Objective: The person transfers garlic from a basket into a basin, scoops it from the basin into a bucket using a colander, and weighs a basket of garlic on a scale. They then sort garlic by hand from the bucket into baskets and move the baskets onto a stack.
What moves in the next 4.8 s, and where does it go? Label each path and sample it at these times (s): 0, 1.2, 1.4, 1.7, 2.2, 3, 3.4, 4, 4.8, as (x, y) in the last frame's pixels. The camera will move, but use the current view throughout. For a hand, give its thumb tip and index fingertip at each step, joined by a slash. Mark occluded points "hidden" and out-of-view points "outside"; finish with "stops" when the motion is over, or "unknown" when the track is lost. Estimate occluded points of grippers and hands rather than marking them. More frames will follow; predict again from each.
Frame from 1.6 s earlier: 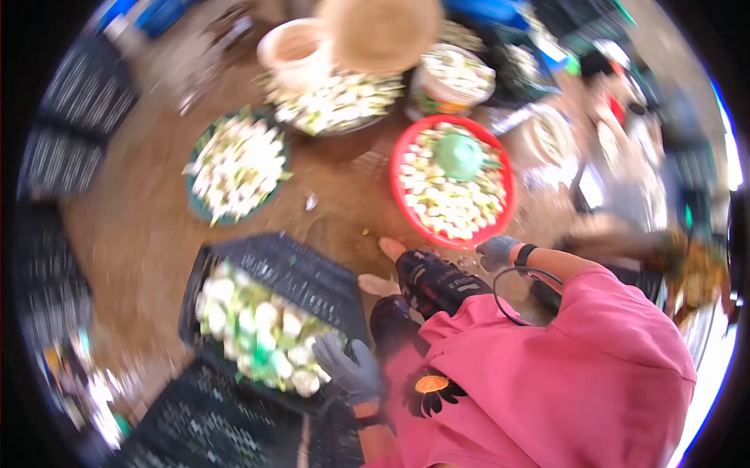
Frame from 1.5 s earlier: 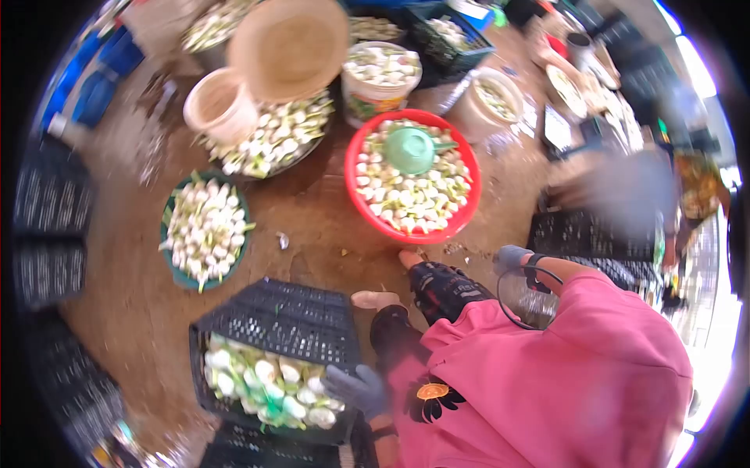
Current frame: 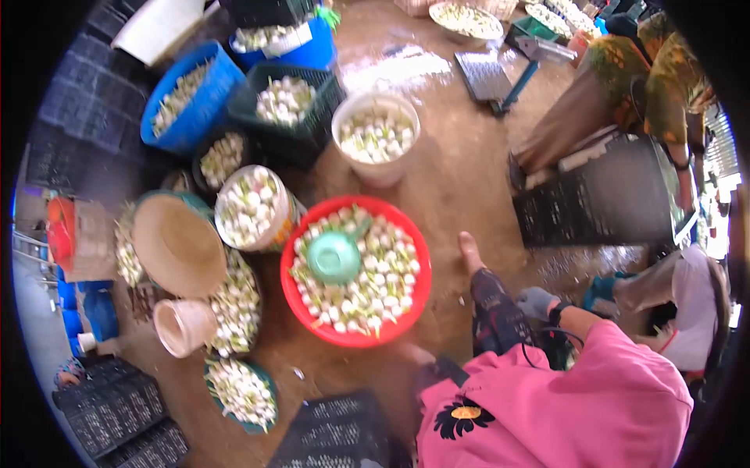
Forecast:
dark green plastic crate of garlic: (285, 105) (285, 105) (285, 105) (289, 107) (295, 105) (398, 159) (480, 278) (484, 314) (465, 321)
left hand: (380, 445)/(366, 444) (366, 121)/(371, 129) (348, 124)/(357, 123) (300, 100)/(306, 104) (308, 116)/(311, 119) (458, 214)/(457, 216) (542, 325)/(542, 322) (530, 328)/(530, 325) (500, 311)/(505, 320)
right hand: (519, 305)/(517, 303) (436, 45)/(437, 50) (355, 34)/(357, 38) (256, 71)/(254, 74) (242, 80)/(239, 83) (318, 95)/(312, 99) (403, 243)/(403, 243) (440, 326)/(440, 326) (376, 245)/(365, 242)

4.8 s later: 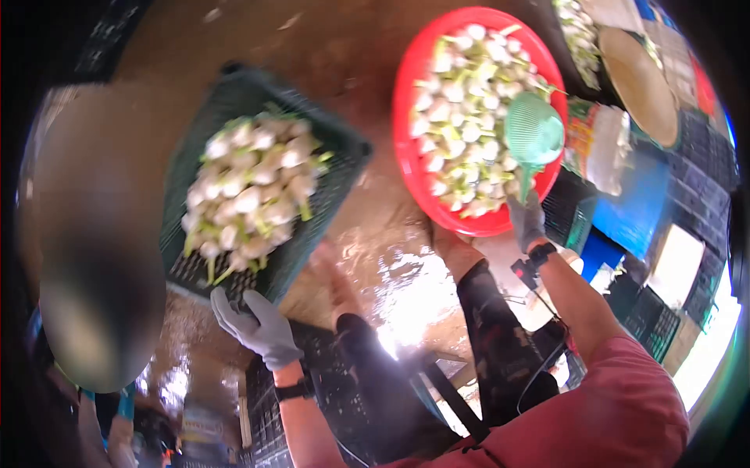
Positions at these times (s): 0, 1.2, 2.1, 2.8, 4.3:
mint green colander with handle: (533, 130) (467, 102) (506, 99) (327, 152) (477, 95)
left hand: (251, 293)/(221, 289) (436, 87)/(431, 93) (485, 88)/(477, 77) (252, 255)/(248, 248) (458, 81)/(455, 74)
right hand: (507, 196)/(518, 188) (504, 152)/(500, 152) (515, 152)/(511, 141) (436, 198)/(425, 178) (496, 197)/(489, 186)

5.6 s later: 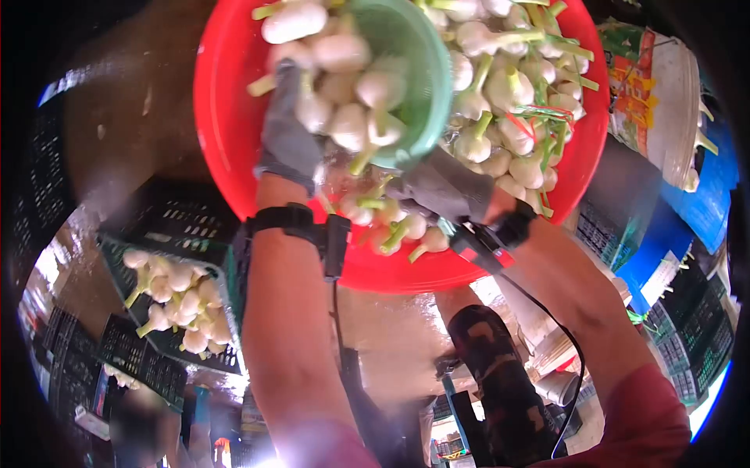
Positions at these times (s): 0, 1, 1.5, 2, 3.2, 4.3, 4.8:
dark green plastic crate of garlic: (176, 292) (176, 292) (176, 292) (176, 292) (181, 303) (137, 351) (149, 372)
mint green colander with handle: (381, 80) (206, 279) (421, 78) (457, 87) (194, 41) hidden (74, 271)
left hand: (308, 107)/(302, 90) (175, 359)/(175, 349) (255, 217)/(254, 199) (292, 144)/(320, 121) (186, 378)/(187, 370) (141, 396)/(144, 393) (164, 408)/(165, 404)
right hand: (388, 197)/(401, 203) (245, 347)/(239, 325) (423, 192)/(401, 174) (442, 237)/(453, 237) (145, 263)/(145, 247) (69, 350)/(72, 341) (103, 369)/(107, 366)

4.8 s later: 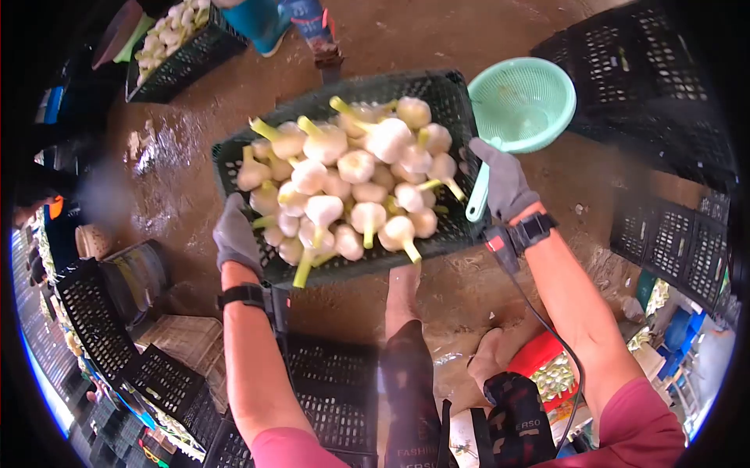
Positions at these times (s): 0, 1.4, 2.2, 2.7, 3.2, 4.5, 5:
dark green plastic crate of garlic: (349, 181) (337, 170) stops
mint green colander with handle: (521, 105) (527, 260) (515, 220) stops
garlic bulb with long stalk: hidden hidden hidden (539, 356) (532, 360) (406, 276) (290, 207)
garlic bulb with green stalk: hidden hidden hidden hidden hidden (505, 247) (420, 182)
left hand: (242, 195)/(256, 199) (327, 286)/(315, 276) (450, 294)/(435, 275) (563, 360)/(560, 357) (556, 367)/(561, 356) (422, 282)/(421, 260) (254, 203)/(278, 187)
right hand: (479, 144)/(468, 147) (530, 337)/(526, 336) (517, 340)/(518, 335) (554, 360)/(552, 360) (564, 379)/(562, 371) (502, 250)/(507, 229) (423, 213)/(427, 184)

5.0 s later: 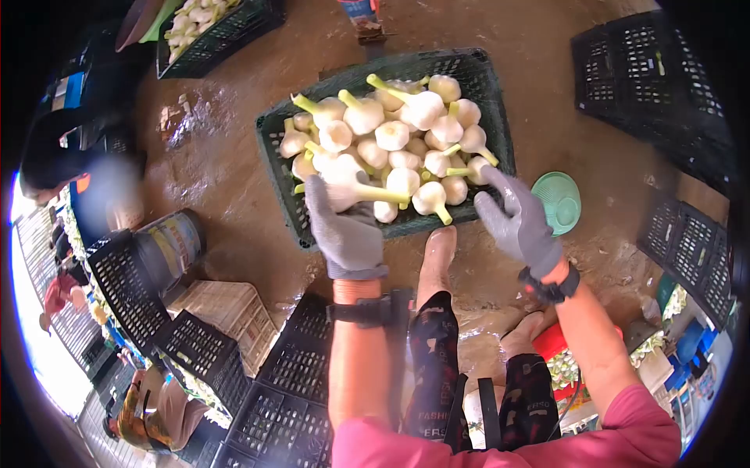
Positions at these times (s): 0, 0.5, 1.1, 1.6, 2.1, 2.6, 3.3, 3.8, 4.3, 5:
dark green plastic crate of garlic: (384, 150) (384, 150) (384, 150) (384, 150) (394, 150) (494, 200) hidden hidden hidden hidden
garlic bulb with long stalk: (342, 183) (357, 208) (357, 208) (357, 208) hidden hidden hidden hidden hidden hidden
left hand: (312, 182)/(337, 165) (405, 149)/(410, 149) (348, 286)/(344, 289) (275, 252)/(283, 253) (287, 164)/(294, 165) (373, 193)/(391, 198) unknown
right hand: (480, 201)/(485, 173) (423, 152)/(420, 131) (525, 251)/(523, 236) (571, 238)/(568, 240) (493, 120)/(495, 127) (580, 214)/(572, 218) unknown

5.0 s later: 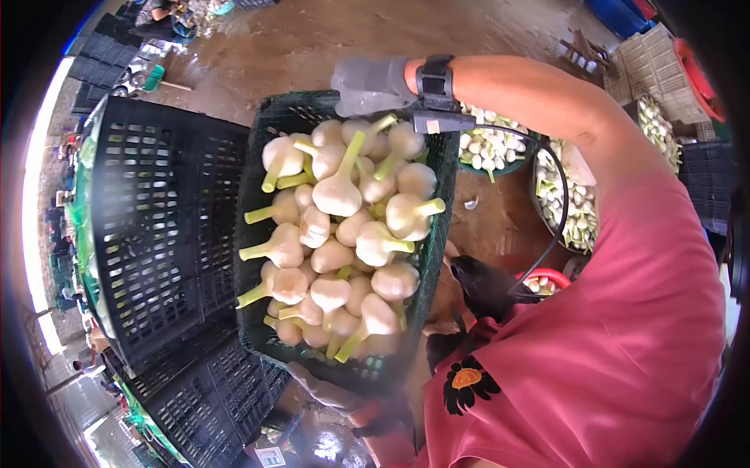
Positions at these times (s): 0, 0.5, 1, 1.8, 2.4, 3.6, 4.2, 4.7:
dark green plastic crate of garlic: (342, 240) (358, 244) (411, 306) (466, 323) (466, 323) hidden hidden hidden
mint green colander with handle: (384, 354) (384, 354) (384, 354) (384, 354) (384, 354) (384, 354) (413, 338) (477, 373)
left hand: (299, 372)/(296, 344) (309, 383)/(294, 350) (334, 360)/(307, 359) (457, 388)/(457, 381) (497, 405)/(496, 407) (418, 361)/(410, 354) (437, 343)/(430, 337) (515, 382)/(510, 377)
right hand: (354, 110)/(353, 105) (361, 115)/(363, 108) (561, 344)/(564, 342) (536, 453)/(534, 452) (565, 408)/(569, 403) (568, 393)/(575, 395) (561, 394)/(569, 399) (557, 394)/(570, 394)

